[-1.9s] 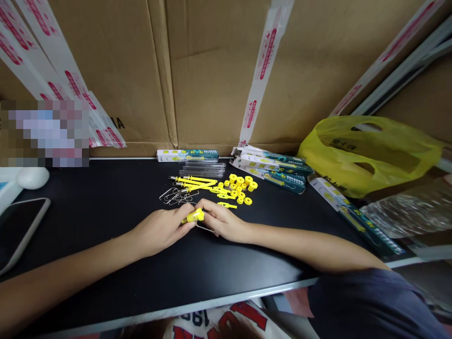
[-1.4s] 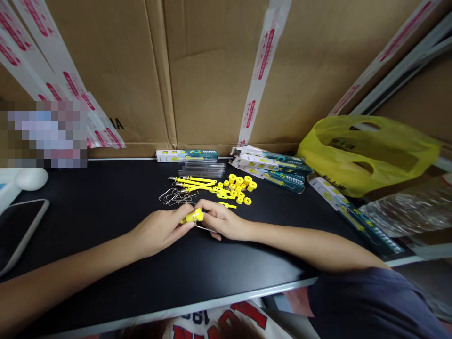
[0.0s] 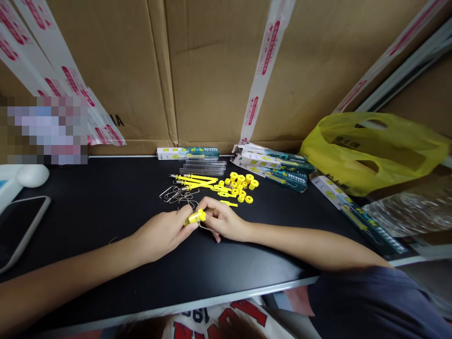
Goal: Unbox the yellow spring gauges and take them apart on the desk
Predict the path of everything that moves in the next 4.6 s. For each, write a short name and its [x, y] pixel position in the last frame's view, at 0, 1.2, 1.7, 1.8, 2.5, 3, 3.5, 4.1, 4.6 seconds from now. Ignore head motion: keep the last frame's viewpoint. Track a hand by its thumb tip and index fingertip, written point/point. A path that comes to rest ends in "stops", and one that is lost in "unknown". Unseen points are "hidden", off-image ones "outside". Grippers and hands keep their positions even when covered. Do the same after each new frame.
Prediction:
bent metal wire handle: [207, 228] [206, 224] [206, 215] [200, 217] [201, 220] [208, 231] [205, 225] [206, 228] [199, 205]
yellow top cap: [201, 216] [200, 211] [196, 204] [195, 205] [199, 209] [201, 213] [200, 212] [200, 215] [202, 224]
clear plastic gauge tube: [189, 221] [188, 216] [184, 212] [184, 212] [188, 216] [188, 220] [189, 219] [188, 222] [186, 227]
left hand: [194, 223]/[187, 225] [192, 219]/[187, 219] [189, 212]/[185, 214] [189, 213]/[185, 214] [190, 218]/[187, 216] [193, 222]/[189, 221] [191, 220]/[186, 220] [191, 223]/[188, 224] [195, 231]/[192, 229]
right hand: [199, 217]/[199, 216] [200, 210]/[199, 211] [200, 221]/[203, 211] [197, 224]/[203, 221] [197, 225]/[205, 230] [203, 218]/[198, 212] [199, 210]/[197, 212] [201, 212]/[198, 215] [201, 204]/[197, 200]

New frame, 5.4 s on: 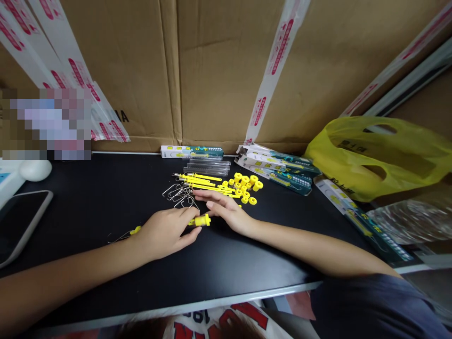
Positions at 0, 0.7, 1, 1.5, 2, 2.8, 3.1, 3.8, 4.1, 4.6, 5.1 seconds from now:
yellow top cap: [203, 220] [204, 221] [207, 218] [210, 213] [214, 209] [258, 187] [256, 189] stops
clear plastic gauge tube: [189, 222] [187, 223] [190, 221] [192, 218] [195, 217] [198, 220] stops
yellow bottom cap: [137, 230] [141, 226] [140, 224] [139, 224] [139, 224] [142, 222] stops
yellow rod with spring and hook: [132, 233] [135, 227] [135, 226] [133, 225] [133, 225] [136, 223] [136, 222] [139, 221] stops
right hand: [206, 204]/[195, 194] [208, 229]/[209, 218] [210, 225]/[211, 215] [213, 215]/[214, 208] [216, 209]/[218, 205] [258, 189]/[256, 185] [259, 190]/[255, 186] [213, 232]/[210, 218] [215, 225]/[213, 219] [214, 225]/[213, 223] [218, 221]/[216, 220]

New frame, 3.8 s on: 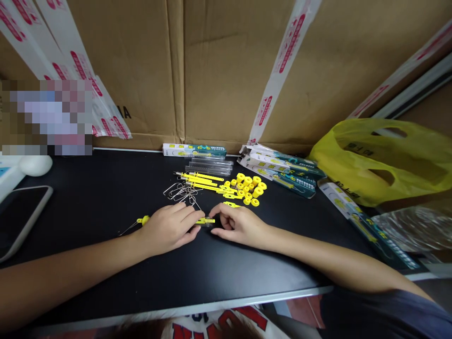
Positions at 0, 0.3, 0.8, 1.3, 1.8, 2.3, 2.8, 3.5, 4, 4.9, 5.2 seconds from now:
clear plastic gauge tube: [200, 222] [200, 222] [200, 224] [200, 221] [201, 218] [200, 217] [201, 217] [201, 218] [203, 217] [210, 211] [210, 211]
yellow rod with spring and hook: [139, 220] [140, 221] [140, 221] [141, 222] hidden hidden hidden hidden hidden [195, 215] [194, 216]
flat yellow slotted adjuster: [206, 221] [206, 222] [205, 223] [207, 219] [206, 214] [205, 216] [205, 216] [206, 218] [216, 218] [221, 207] [221, 208]
small metal nut: hidden [216, 222] [215, 222] [219, 217] [220, 211] [219, 205] hidden hidden hidden hidden hidden
right hand: [214, 233]/[211, 219] [217, 226]/[214, 220] [215, 226]/[215, 224] [220, 222]/[217, 221] [220, 214]/[223, 214] [221, 206]/[223, 206] [246, 194]/[243, 195] [233, 199]/[231, 197] [220, 222]/[220, 220] [229, 205]/[236, 210] [231, 204]/[237, 212]

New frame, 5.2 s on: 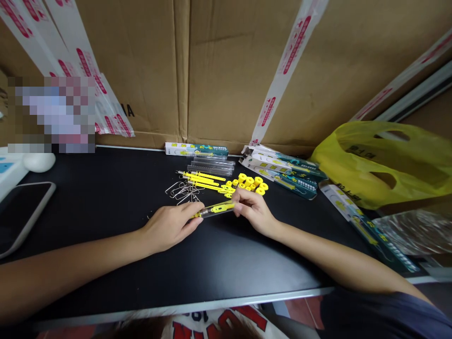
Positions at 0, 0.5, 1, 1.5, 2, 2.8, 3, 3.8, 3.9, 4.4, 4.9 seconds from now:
clear plastic gauge tube: [212, 210] [213, 211] [214, 208] [218, 204] [223, 196] [219, 204] [219, 202] [222, 209] [223, 209] [225, 209] [222, 206]
yellow bottom cap: hidden hidden hidden [194, 216] [197, 204] [192, 220] hidden hidden hidden hidden hidden
yellow rod with spring and hook: [196, 215] [194, 217] [197, 213] [190, 218] [208, 200] [202, 213] [200, 211] [201, 212] [201, 212] [205, 214] [201, 214]
flat yellow slotted adjuster: [222, 207] [224, 208] [222, 205] [234, 198] [239, 191] [235, 196] [233, 195] [242, 205] [245, 206] [241, 204] [239, 201]
left hand: [199, 218]/[203, 211] [198, 221]/[205, 213] [201, 217]/[210, 208] [184, 222]/[201, 206] [191, 205]/[200, 193] [194, 223]/[203, 212] [195, 217]/[203, 205] [190, 218]/[201, 217] [190, 220]/[201, 218] [200, 220]/[207, 213] [191, 224]/[207, 213]
right hand: [233, 203]/[239, 212] [227, 209]/[232, 210] [230, 201]/[236, 203] [239, 188]/[246, 196] [246, 181]/[252, 190] [241, 185]/[243, 197] [241, 185]/[236, 188] [236, 204]/[242, 205] [237, 206]/[244, 205] [239, 200]/[247, 201] [239, 197]/[238, 196]

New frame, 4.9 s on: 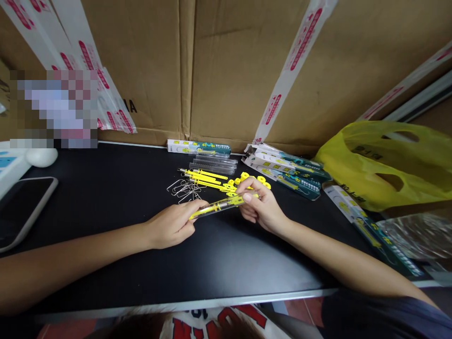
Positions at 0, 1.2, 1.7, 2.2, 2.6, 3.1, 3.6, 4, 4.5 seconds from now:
clear plastic gauge tube: [224, 204] [230, 212] [227, 206] [228, 213] [239, 197] [242, 194] [254, 180] [268, 152] [214, 153]
flat yellow slotted adjuster: [242, 200] [258, 211] [251, 200] [256, 211] [242, 197] [240, 195] [244, 188] [236, 203] [233, 215]
left hand: [192, 222]/[209, 211] [194, 221]/[204, 217] [193, 215]/[206, 214] [193, 219]/[203, 218] [195, 213]/[201, 214] [201, 206]/[200, 212] [202, 208]/[199, 215] [202, 211]/[200, 218] [201, 213]/[201, 223]
right hand: [242, 196]/[240, 195] [238, 206]/[240, 210] [238, 205]/[236, 202] [234, 216]/[232, 213] [249, 195]/[250, 196] [252, 191]/[245, 188] [282, 157]/[272, 165] [296, 144]/[298, 149] [225, 158]/[229, 152]

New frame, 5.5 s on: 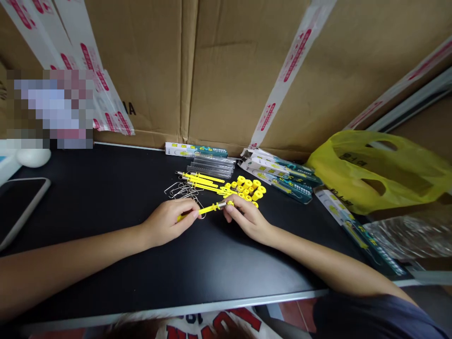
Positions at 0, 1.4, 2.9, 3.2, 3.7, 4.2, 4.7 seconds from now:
yellow rod with spring and hook: [202, 211] [206, 227] [206, 232] [205, 233] [206, 231] [206, 226] [201, 227]
flat yellow slotted adjuster: [231, 203] [215, 226] [216, 230] [214, 232] [213, 235] [213, 234] [230, 198]
left hand: [198, 212]/[199, 220] [203, 227]/[202, 227] [203, 233]/[206, 231] [206, 236]/[202, 232] [203, 230]/[203, 229] [204, 229]/[201, 225] [200, 227]/[201, 225]
right hand: [228, 208]/[225, 215] [218, 223]/[213, 234] [213, 238]/[212, 233] [213, 238]/[213, 236] [215, 237]/[213, 245] [215, 235]/[213, 241] [233, 200]/[238, 204]

